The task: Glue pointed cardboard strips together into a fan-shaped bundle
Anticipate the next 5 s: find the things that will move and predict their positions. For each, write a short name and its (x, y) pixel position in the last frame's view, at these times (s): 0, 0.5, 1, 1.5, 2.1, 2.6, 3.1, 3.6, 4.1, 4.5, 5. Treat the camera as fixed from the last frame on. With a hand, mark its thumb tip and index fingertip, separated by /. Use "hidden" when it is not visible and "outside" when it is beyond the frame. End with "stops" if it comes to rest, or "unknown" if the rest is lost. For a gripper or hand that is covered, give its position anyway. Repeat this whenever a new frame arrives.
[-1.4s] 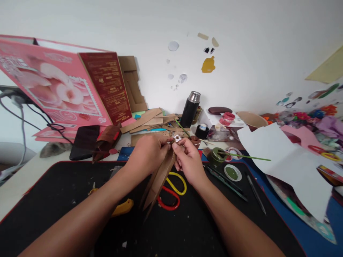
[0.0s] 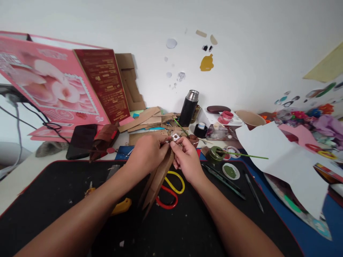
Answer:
bundle of pointed cardboard strips: (157, 177) (157, 178) (156, 178) (158, 178) (159, 177) (160, 177) (160, 177) (156, 182) (157, 168) (162, 174) (171, 174)
left hand: (168, 142)/(173, 145) (168, 141)/(171, 145) (167, 142)/(170, 146) (166, 143)/(173, 148) (168, 143)/(173, 145) (168, 144)/(170, 143) (170, 143)/(171, 142) (178, 151)/(176, 149) (161, 133)/(161, 130) (166, 133)/(164, 132) (163, 126)/(164, 132)
right hand: (170, 140)/(176, 147) (169, 141)/(175, 148) (169, 142)/(175, 148) (170, 142)/(176, 147) (170, 142)/(176, 147) (171, 141)/(177, 147) (173, 140)/(178, 146) (172, 140)/(175, 149) (165, 146)/(163, 147) (170, 142)/(159, 147) (173, 139)/(160, 144)

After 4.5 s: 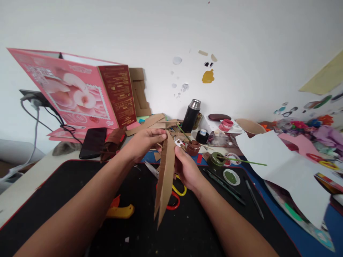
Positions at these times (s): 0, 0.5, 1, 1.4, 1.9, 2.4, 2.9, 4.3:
bundle of pointed cardboard strips: (166, 175) (174, 174) (168, 172) (172, 173) (172, 176) (172, 174) (171, 174) (172, 172)
left hand: (171, 137)/(169, 136) (169, 131)/(169, 137) (166, 128)/(165, 134) (164, 125)/(164, 128) (152, 120)/(154, 119) (154, 120)/(147, 127) (160, 133)/(160, 131) (173, 134)/(177, 133)
right hand: (174, 145)/(164, 150) (177, 143)/(165, 147) (175, 145)/(160, 157) (173, 146)/(160, 158) (171, 148)/(157, 159) (171, 150)/(160, 158) (172, 147)/(159, 158) (176, 143)/(160, 151)

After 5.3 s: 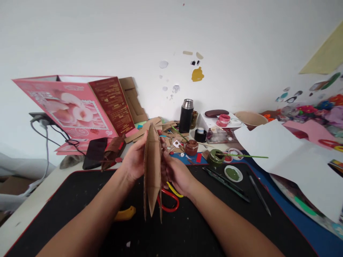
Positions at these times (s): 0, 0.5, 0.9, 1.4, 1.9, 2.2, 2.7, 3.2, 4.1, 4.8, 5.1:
bundle of pointed cardboard strips: (153, 168) (149, 172) (148, 175) (149, 178) (155, 174) (152, 176) (150, 179) (147, 182) stops
left hand: (152, 131)/(159, 133) (156, 137)/(164, 146) (159, 138)/(165, 147) (164, 141)/(167, 149) (168, 144)/(162, 141) (171, 146)/(167, 144) (168, 146)/(167, 143) (165, 147)/(167, 146) (164, 148)/(167, 145) (164, 150)/(169, 146) (164, 151)/(168, 148)
right hand: (163, 150)/(154, 167) (174, 141)/(170, 155) (174, 141)/(171, 151) (167, 146)/(169, 154) (167, 145)/(171, 152) (166, 147)/(170, 153) (166, 147)/(171, 154) (163, 149)/(169, 156) (165, 148)/(168, 154) (165, 151)/(168, 156) (165, 152)/(167, 158)

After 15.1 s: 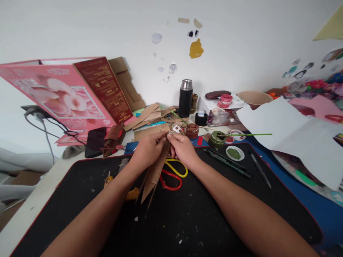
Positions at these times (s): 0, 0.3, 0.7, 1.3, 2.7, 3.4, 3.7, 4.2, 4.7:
bundle of pointed cardboard strips: (155, 169) (155, 169) (155, 169) (161, 168) (159, 149) (159, 148) (158, 148) (131, 126) (122, 123)
left hand: (164, 138)/(171, 133) (164, 138)/(170, 133) (164, 137)/(167, 130) (171, 140)/(169, 126) (165, 135)/(158, 125) (166, 135)/(159, 128) (165, 136)/(158, 128) (130, 115)/(126, 110) (114, 108)/(114, 102)
right hand: (166, 134)/(171, 148) (166, 133)/(171, 148) (165, 133)/(172, 147) (168, 128)/(173, 142) (171, 123)/(172, 139) (166, 128)/(167, 139) (166, 128)/(167, 140) (140, 161)/(138, 155) (121, 212)/(121, 192)

